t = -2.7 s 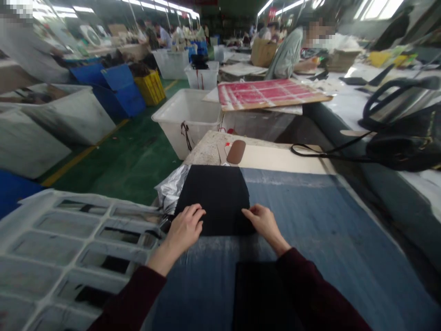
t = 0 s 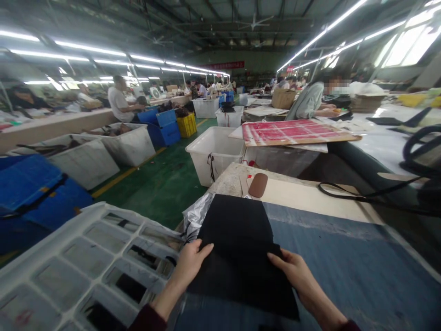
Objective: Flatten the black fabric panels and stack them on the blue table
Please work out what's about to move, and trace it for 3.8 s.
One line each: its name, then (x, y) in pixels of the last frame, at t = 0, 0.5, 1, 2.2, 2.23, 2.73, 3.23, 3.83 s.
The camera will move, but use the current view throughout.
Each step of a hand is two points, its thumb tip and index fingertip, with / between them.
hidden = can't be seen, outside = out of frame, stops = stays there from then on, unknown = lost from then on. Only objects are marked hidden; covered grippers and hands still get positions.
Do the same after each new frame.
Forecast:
black fabric panel: (241, 276) (236, 244) (236, 242) (239, 241) (238, 241) (236, 242) (238, 238) (237, 238)
left hand: (213, 245)/(206, 254) (206, 235)/(203, 241) (205, 233)/(202, 240) (206, 233)/(203, 240) (206, 233)/(203, 240) (205, 234)/(201, 240) (212, 245)/(209, 243) outside
right hand: (268, 254)/(265, 259) (267, 248)/(270, 261) (266, 244)/(270, 259) (267, 244)/(272, 258) (267, 244)/(271, 259) (266, 244)/(270, 259) (279, 278)/(284, 285) outside

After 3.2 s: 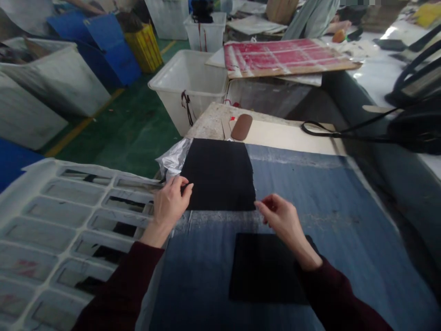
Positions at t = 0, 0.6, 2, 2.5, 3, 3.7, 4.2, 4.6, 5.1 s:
black fabric panel: (270, 268) (287, 274) (275, 283) (229, 228) (217, 185) (218, 182) (221, 181) (218, 180) (217, 181)
left hand: (191, 185)/(187, 183) (233, 255)/(236, 256) (263, 274)/(269, 274) (195, 213)/(192, 221) (186, 179)/(185, 185) (185, 174)/(182, 182) (186, 173)/(182, 182) stops
right hand: (256, 203)/(260, 208) (260, 265)/(255, 268) (274, 286)/(261, 261) (266, 227)/(266, 229) (245, 183)/(249, 192) (247, 181)/(250, 190) stops

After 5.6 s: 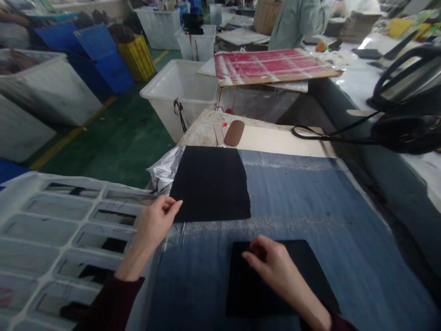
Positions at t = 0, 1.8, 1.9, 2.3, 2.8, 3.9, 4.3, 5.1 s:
black fabric panel: (279, 279) hidden hidden (268, 290) (218, 236) (201, 219) (209, 192) (211, 189)
left hand: (181, 203)/(175, 206) (237, 275)/(243, 270) (266, 296)/(263, 271) (264, 288)/(266, 289) (186, 231)/(189, 222) (160, 204)/(162, 213) (176, 189)/(176, 195) (175, 188)/(174, 195)

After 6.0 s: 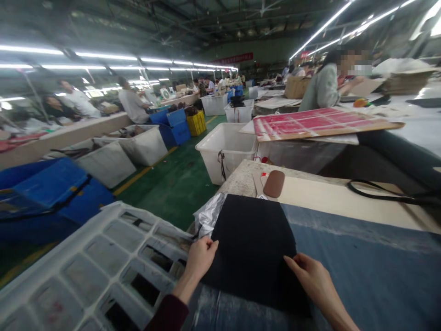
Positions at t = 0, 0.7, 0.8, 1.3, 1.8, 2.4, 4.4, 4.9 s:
left hand: (215, 241)/(213, 249) (217, 241)/(214, 249) (217, 241)/(214, 249) (225, 245)/(225, 241) (249, 272)/(253, 266) (267, 323)/(270, 318) outside (230, 291)/(230, 294)
right hand: (285, 255)/(291, 270) (287, 255)/(292, 268) (288, 256)/(293, 268) (289, 256)/(293, 268) (302, 298)/(311, 306) outside outside (311, 320)/(299, 319)

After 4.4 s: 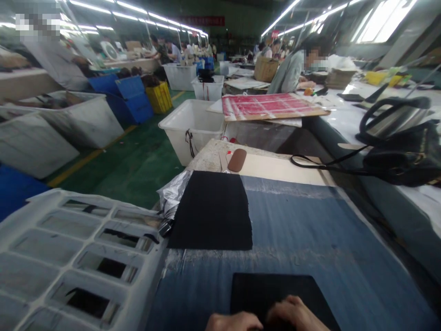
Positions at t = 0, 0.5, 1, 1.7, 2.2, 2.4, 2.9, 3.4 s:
black fabric panel: (269, 317) (219, 256) (211, 226) (213, 215) (213, 211) stops
left hand: outside (192, 242)/(192, 245) unknown
right hand: outside/(265, 317) (248, 245)/(243, 248) (237, 223)/(240, 233) (239, 220)/(246, 229) (242, 221)/(247, 228) (242, 222)/(247, 228) (245, 218)/(249, 221) (240, 207)/(240, 204)

